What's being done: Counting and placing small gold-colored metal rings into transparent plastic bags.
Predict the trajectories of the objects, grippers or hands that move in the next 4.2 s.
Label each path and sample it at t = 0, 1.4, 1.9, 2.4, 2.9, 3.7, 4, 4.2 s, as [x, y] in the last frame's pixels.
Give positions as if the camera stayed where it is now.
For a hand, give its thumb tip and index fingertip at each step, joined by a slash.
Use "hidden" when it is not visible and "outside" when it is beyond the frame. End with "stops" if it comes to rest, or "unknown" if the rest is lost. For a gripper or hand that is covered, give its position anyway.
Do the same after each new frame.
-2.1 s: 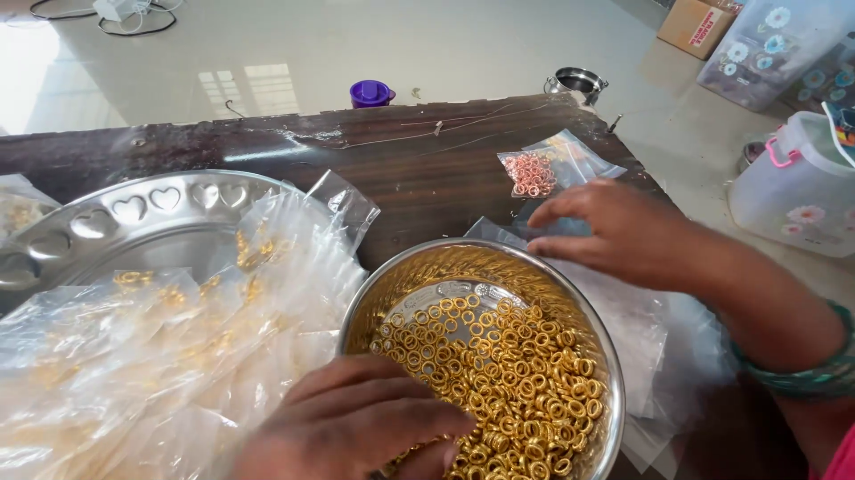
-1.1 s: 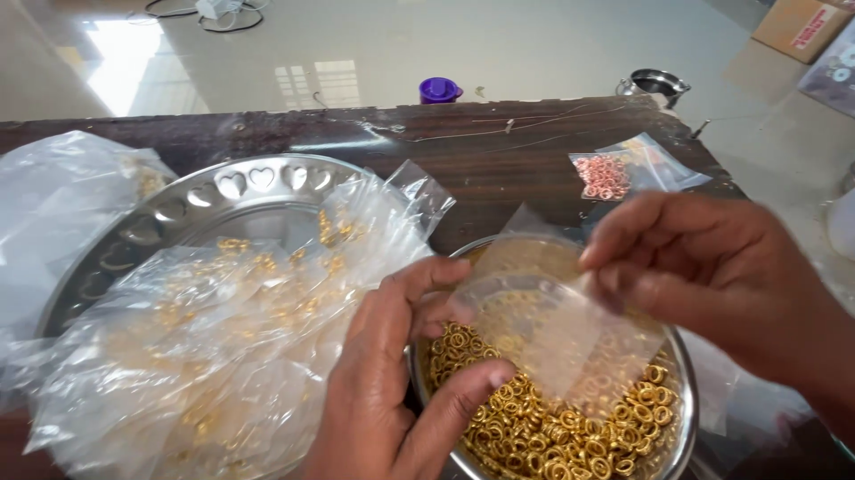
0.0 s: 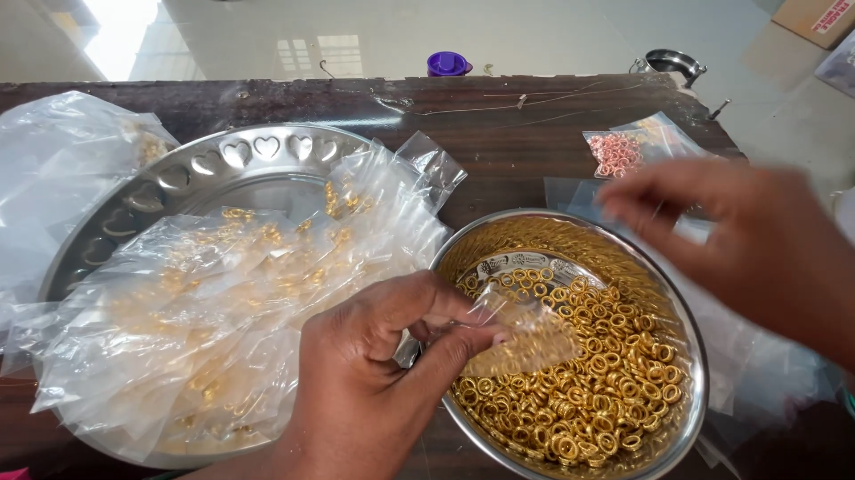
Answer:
small clear plastic bag: [521, 333] [516, 328] [506, 331] [505, 332] [506, 349] [512, 341] [517, 339] [518, 324]
small bunch of gold rings: hidden [575, 275] [578, 311] [566, 310] [564, 339] [563, 321] [562, 304] [565, 296]
left hand: [476, 333]/[479, 321] [486, 335]/[479, 322] [493, 355]/[493, 275] [499, 365]/[497, 265] [493, 369]/[501, 265] [489, 375]/[501, 262] [493, 374]/[500, 256] [493, 365]/[498, 250]
right hand: [625, 218]/[622, 193] [600, 298]/[579, 267] [602, 317]/[569, 287] [587, 322]/[548, 289] [585, 347]/[539, 318] [576, 341]/[546, 310] [580, 327]/[552, 295] [594, 298]/[574, 274]

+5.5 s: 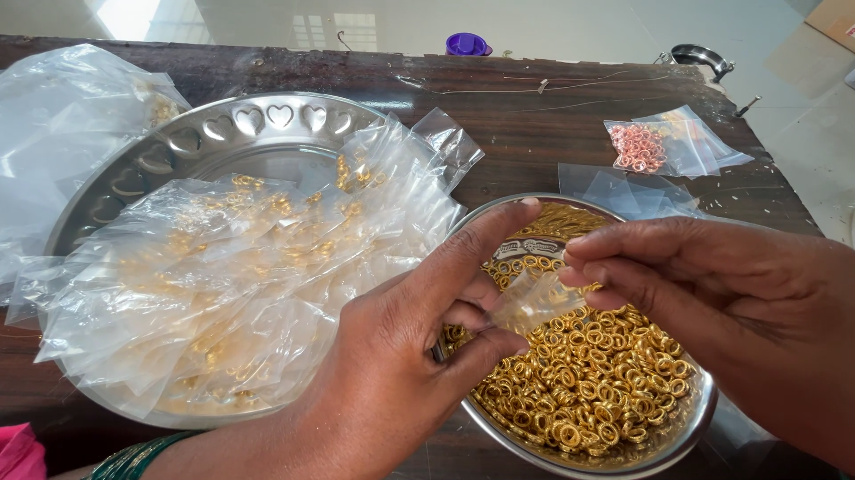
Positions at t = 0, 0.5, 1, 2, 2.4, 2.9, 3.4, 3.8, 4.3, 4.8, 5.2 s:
small clear plastic bag: [534, 300] [474, 263] [522, 273] [523, 281] [548, 266] [560, 271] stops
small bunch of gold rings: [569, 260] [490, 290] [532, 306] [547, 305] [557, 295] [565, 290] [565, 293] [567, 287] [543, 310] [542, 308] [577, 299]
left hand: [516, 338]/[518, 199] [474, 280]/[452, 156] [480, 292]/[475, 158] [516, 325]/[505, 170] [506, 321]/[508, 188] [501, 317]/[508, 193] [501, 318]/[509, 190] [500, 317]/[503, 185] [509, 328]/[517, 197] [511, 329]/[517, 197] [501, 323]/[505, 186]
right hand: [625, 270]/[595, 249] [619, 272]/[595, 255] [566, 317]/[546, 278] [556, 325]/[535, 309] [568, 311]/[545, 292] [568, 309]/[544, 290] [567, 307]/[538, 315] [572, 300]/[546, 305] [564, 311]/[531, 291] [565, 316]/[534, 299] [609, 235]/[538, 269]

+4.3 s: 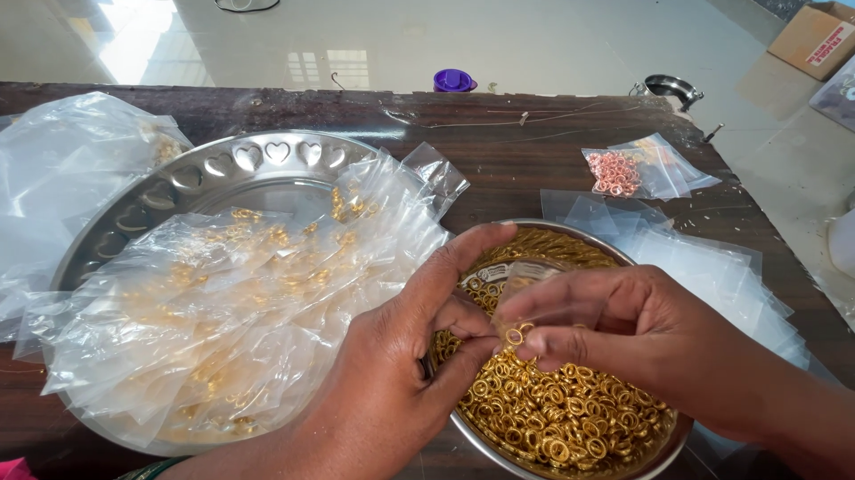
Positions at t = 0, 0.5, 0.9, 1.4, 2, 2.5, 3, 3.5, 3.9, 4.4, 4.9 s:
small clear plastic bag: [532, 304] [533, 307] [532, 301] [532, 307] [538, 310] [538, 316] [552, 295] [555, 344] [547, 353] [546, 358] [546, 379]
small bunch of gold rings: [521, 333] [519, 331] [550, 322] [548, 337] [532, 331] [531, 327] [518, 325] [546, 345] [546, 360] [547, 381] [561, 378]
left hand: [488, 352]/[491, 230] [490, 352]/[490, 230] [481, 347]/[479, 221] [488, 350]/[486, 225] [493, 351]/[488, 220] [493, 358]/[484, 219] [498, 356]/[507, 324] [523, 370]/[528, 359] [532, 376]/[528, 367] [531, 392]/[545, 353] [509, 400]/[551, 354]
right hand: [541, 334]/[512, 315] [542, 338]/[515, 323] [576, 263]/[516, 295] [533, 358]/[506, 331] [528, 350]/[524, 359] [532, 349]/[536, 373] [550, 343]/[552, 359] [543, 392]/[544, 395] [548, 409]/[564, 434] [544, 422]/[548, 443] [543, 424]/[549, 441]

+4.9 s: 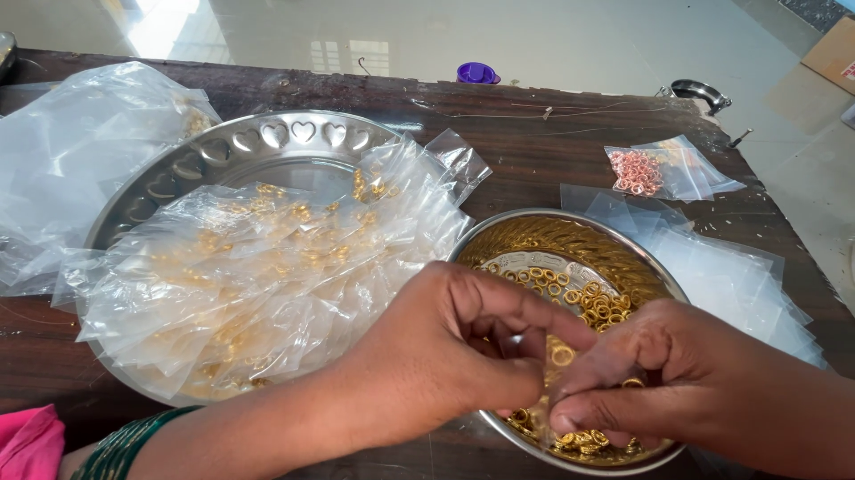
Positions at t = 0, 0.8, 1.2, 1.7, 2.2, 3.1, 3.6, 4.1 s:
small clear plastic bag: [572, 367] [582, 369] [579, 370] [574, 363] [589, 357] [567, 345] [568, 346] [589, 260]
small bunch of gold rings: [588, 367] [595, 385] [615, 388] [629, 378] [616, 375] [608, 316] [574, 311] hidden
left hand: [537, 383]/[581, 340] [570, 417]/[589, 366] [562, 396]/[578, 358] [548, 368]/[568, 326] [599, 399]/[586, 376] [566, 330]/[568, 324] [557, 333]/[571, 303] [536, 324]/[552, 206]
right hand: [565, 412]/[569, 429] [574, 415]/[607, 443] [573, 424]/[601, 442] [577, 409]/[580, 410] [582, 400]/[606, 420] [605, 331]/[595, 334] [601, 322]/[602, 345] [640, 281]/[617, 237]

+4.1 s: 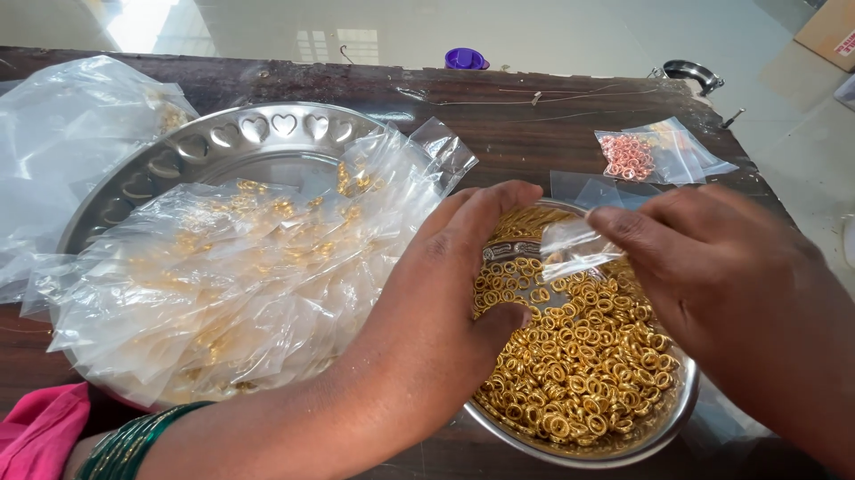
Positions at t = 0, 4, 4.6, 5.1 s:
small clear plastic bag: hidden [601, 261] [549, 309] [558, 299]
small clear plastic bag: hidden [639, 225] [635, 208] hidden
right hand: [629, 268]/[606, 224] [684, 237]/[654, 192] [683, 207]/[633, 205] [663, 216]/[631, 180]

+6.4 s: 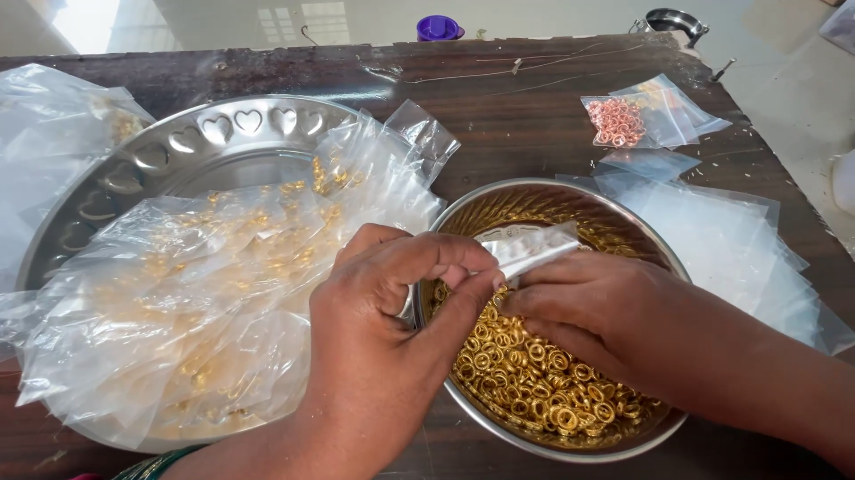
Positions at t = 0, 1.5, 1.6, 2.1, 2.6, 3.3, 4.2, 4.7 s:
small clear plastic bag: [529, 251] [522, 289] [522, 289] [521, 285] [489, 261] [516, 285] [521, 288] [474, 249]
small bunch of gold rings: hidden [554, 277] [554, 273] [559, 286] [594, 213] [567, 246] [538, 258] hidden
left hand: [487, 284]/[485, 271] [491, 303]/[468, 308] [490, 302]/[467, 306] [489, 300]/[465, 303] [474, 275]/[476, 263] [478, 296]/[469, 296] [492, 307]/[471, 296] [430, 262]/[433, 242]
right hand: [539, 347]/[518, 306] [599, 286]/[575, 256] [599, 289]/[567, 261] [602, 283]/[567, 260] [627, 208]/[610, 184] [606, 251]/[584, 229] [584, 273]/[563, 242] [556, 300]/[534, 279]

